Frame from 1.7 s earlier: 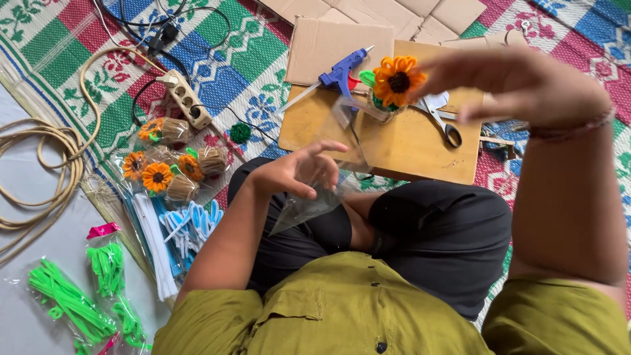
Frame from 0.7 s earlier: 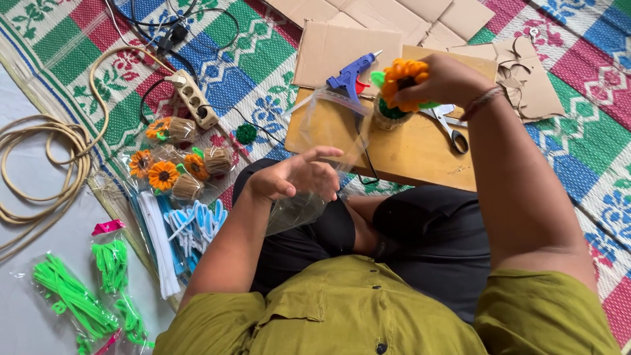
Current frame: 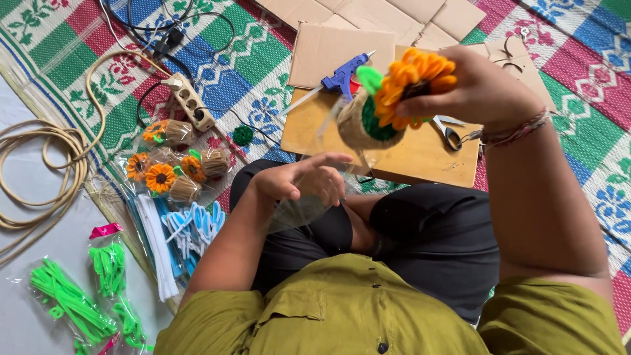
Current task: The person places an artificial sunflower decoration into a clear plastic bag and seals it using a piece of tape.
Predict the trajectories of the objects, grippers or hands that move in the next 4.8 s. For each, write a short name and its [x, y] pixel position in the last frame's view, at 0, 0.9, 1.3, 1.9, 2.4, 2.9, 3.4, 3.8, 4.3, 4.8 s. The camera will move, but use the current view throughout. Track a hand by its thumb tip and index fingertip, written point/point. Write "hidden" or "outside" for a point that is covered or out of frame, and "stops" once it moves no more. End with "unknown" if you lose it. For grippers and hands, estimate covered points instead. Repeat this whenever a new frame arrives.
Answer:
orange artificial sunflower in twine pot: [394, 104] [361, 134] [361, 137] [350, 129] [340, 127] [337, 124] [345, 128] [349, 133] [363, 143] [358, 129]
clear plastic bag: [320, 173] [348, 200] [331, 197] [325, 194] [318, 195] [320, 194] [322, 198] [316, 197] [318, 200] [325, 202]
left hand: [296, 197]/[349, 158] [355, 192]/[354, 137] [353, 186]/[353, 136] [345, 176]/[341, 128] [350, 183]/[345, 131] [351, 187]/[343, 129] [350, 177]/[343, 130] [348, 185]/[345, 133] [358, 189]/[353, 144] [347, 192]/[351, 130]
right hand: [406, 117]/[396, 93] [358, 137]/[368, 124] [362, 142]/[371, 125] [384, 153]/[380, 149] [375, 151]/[373, 146] [370, 146]/[369, 140] [368, 160]/[368, 158] [385, 155]/[391, 142] [366, 156]/[358, 93] [370, 132]/[366, 91]

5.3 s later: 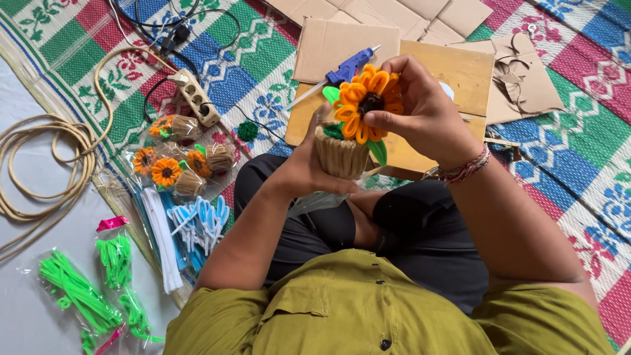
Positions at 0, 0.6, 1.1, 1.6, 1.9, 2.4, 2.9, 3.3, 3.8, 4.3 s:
orange artificial sunflower in twine pot: [359, 121] [365, 129] [368, 129] [362, 135] [367, 142] [367, 142] [363, 148] [366, 160] [364, 153] [374, 140]
clear plastic bag: [325, 196] [327, 193] [333, 197] [331, 195] [320, 182] [281, 180] [284, 180] [312, 191] [346, 204] [348, 190]
left hand: [351, 190]/[329, 104] [349, 174]/[326, 92] [355, 168]/[340, 101] [374, 169]/[307, 82] [375, 168]/[326, 92] [373, 162]/[340, 102] [377, 162]/[351, 99] [385, 181]/[349, 94] [386, 175]/[346, 86] [380, 173]/[333, 83]
right hand: [371, 121]/[380, 80] [378, 141]/[381, 72] [378, 142]/[380, 79] [368, 153]/[375, 106] [379, 126]/[377, 91] [364, 137]/[362, 115] [357, 141]/[353, 135] [367, 143]/[365, 144] [382, 152]/[361, 132] [390, 149]/[384, 103]

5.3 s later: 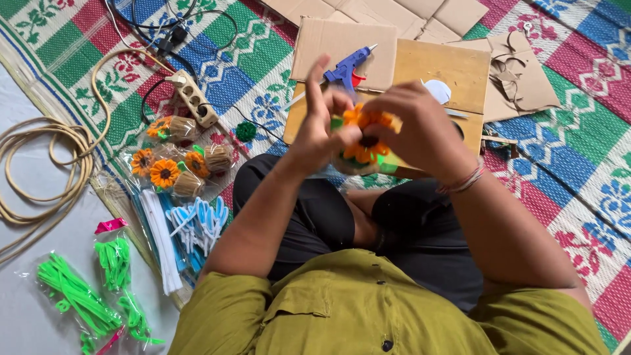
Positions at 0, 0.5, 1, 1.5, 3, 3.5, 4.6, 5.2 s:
orange artificial sunflower in twine pot: [363, 140] [392, 78] [396, 86] [395, 92] [387, 133] [388, 136] [393, 97] [398, 99]
clear plastic bag: [359, 158] [388, 80] [392, 86] [390, 98] [380, 140] [381, 142] [393, 100] [395, 107]
left hand: [354, 132]/[324, 57] [386, 126]/[369, 51] [397, 115]/[376, 55] [393, 121]/[390, 56] [394, 138]/[391, 112] [396, 133]/[393, 107] [382, 73]/[390, 66] [382, 69]/[390, 70]
right hand: [370, 131]/[365, 120] [406, 64]/[405, 44] [418, 85]/[411, 59] [412, 102]/[387, 66] [383, 113]/[375, 111] [391, 102]/[396, 117] [420, 77]/[413, 95] [434, 72]/[430, 75]

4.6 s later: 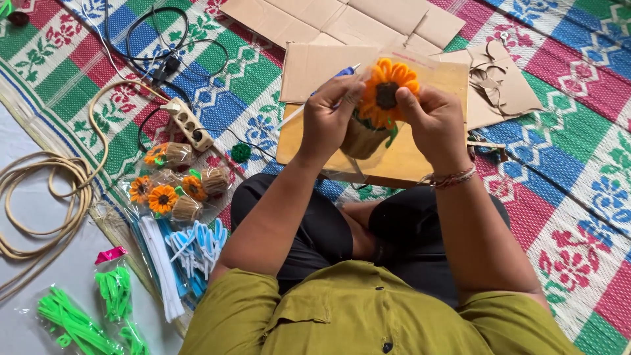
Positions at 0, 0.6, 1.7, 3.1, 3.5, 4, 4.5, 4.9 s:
orange artificial sunflower in twine pot: [378, 108] [382, 110] [382, 123] [400, 119] [398, 123] [405, 119] [403, 120] [399, 126]
clear plastic bag: [378, 111] [380, 117] [379, 128] [398, 117] stops
left hand: [364, 87]/[372, 80] [364, 83]/[372, 84] [373, 82]/[379, 87] [390, 144]/[383, 111] [391, 134]/[381, 121] [391, 166]/[389, 112] [397, 154]/[394, 109] [397, 155]/[388, 120]
right hand: [402, 88]/[397, 105] [414, 83]/[411, 85] [417, 80]/[420, 87] [423, 88]/[427, 81] [422, 90]/[429, 81] [430, 75]/[439, 69] [428, 82]/[440, 78] [425, 82]/[436, 76]

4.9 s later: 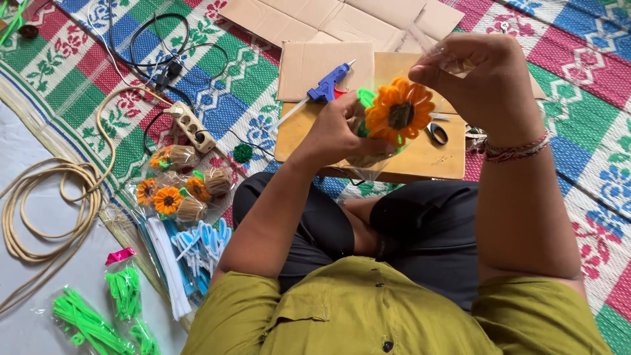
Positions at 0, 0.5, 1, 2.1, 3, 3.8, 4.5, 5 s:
orange artificial sunflower in twine pot: [389, 120] [380, 113] [364, 96] [379, 95] [380, 107] [372, 122] [378, 128] [368, 121]
clear plastic bag: [391, 113] [384, 97] [368, 82] [381, 81] [383, 88] [380, 97] [381, 105] [373, 107]
left hand: [389, 150]/[380, 115] [384, 133]/[380, 108] [374, 123]/[363, 83] [376, 125]/[370, 82] [353, 93]/[352, 79] [345, 84]/[356, 79] [338, 84]/[322, 62] [341, 86]/[344, 88]
right hand: [412, 75]/[422, 69] [420, 77]/[448, 14] [387, 111]/[390, 111] [410, 99]/[402, 75] [399, 106]/[410, 72] [425, 88]/[429, 87] [422, 78]/[438, 59] [401, 103]/[407, 87]

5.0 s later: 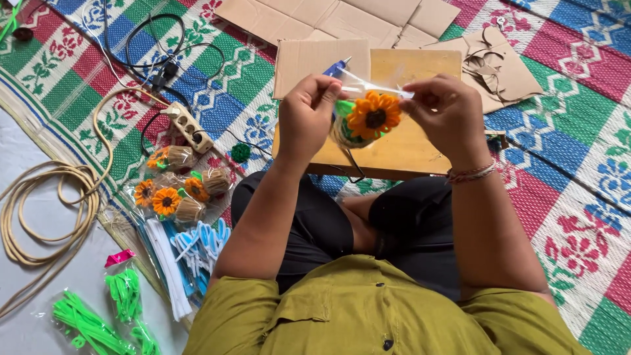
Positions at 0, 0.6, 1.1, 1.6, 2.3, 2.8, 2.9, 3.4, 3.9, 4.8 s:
orange artificial sunflower in twine pot: [368, 119] [384, 127] [371, 132] [368, 127] [367, 127] [376, 143] [373, 145] [377, 158] [376, 145] [371, 127]
clear plastic bag: [372, 106] [380, 125] [370, 129] [366, 127] [372, 110] [382, 116] [380, 119] [373, 155] [374, 143] [367, 129]
left hand: [339, 84]/[343, 87] [370, 141]/[349, 90] [367, 154]/[339, 79] [366, 147]/[356, 113] [358, 147]/[313, 85] [351, 118]/[352, 110] [350, 116]/[352, 111] [342, 118]/[346, 112] [334, 126]/[346, 117] [358, 140]/[344, 99]
right hand: [400, 101]/[407, 85] [413, 83]/[417, 82] [399, 91]/[403, 88] [402, 91]/[404, 78] [400, 124]/[376, 111] [386, 117]/[388, 107] [388, 117]/[391, 105] [426, 116]/[424, 111] [422, 140]/[415, 127] [382, 123]/[384, 114]

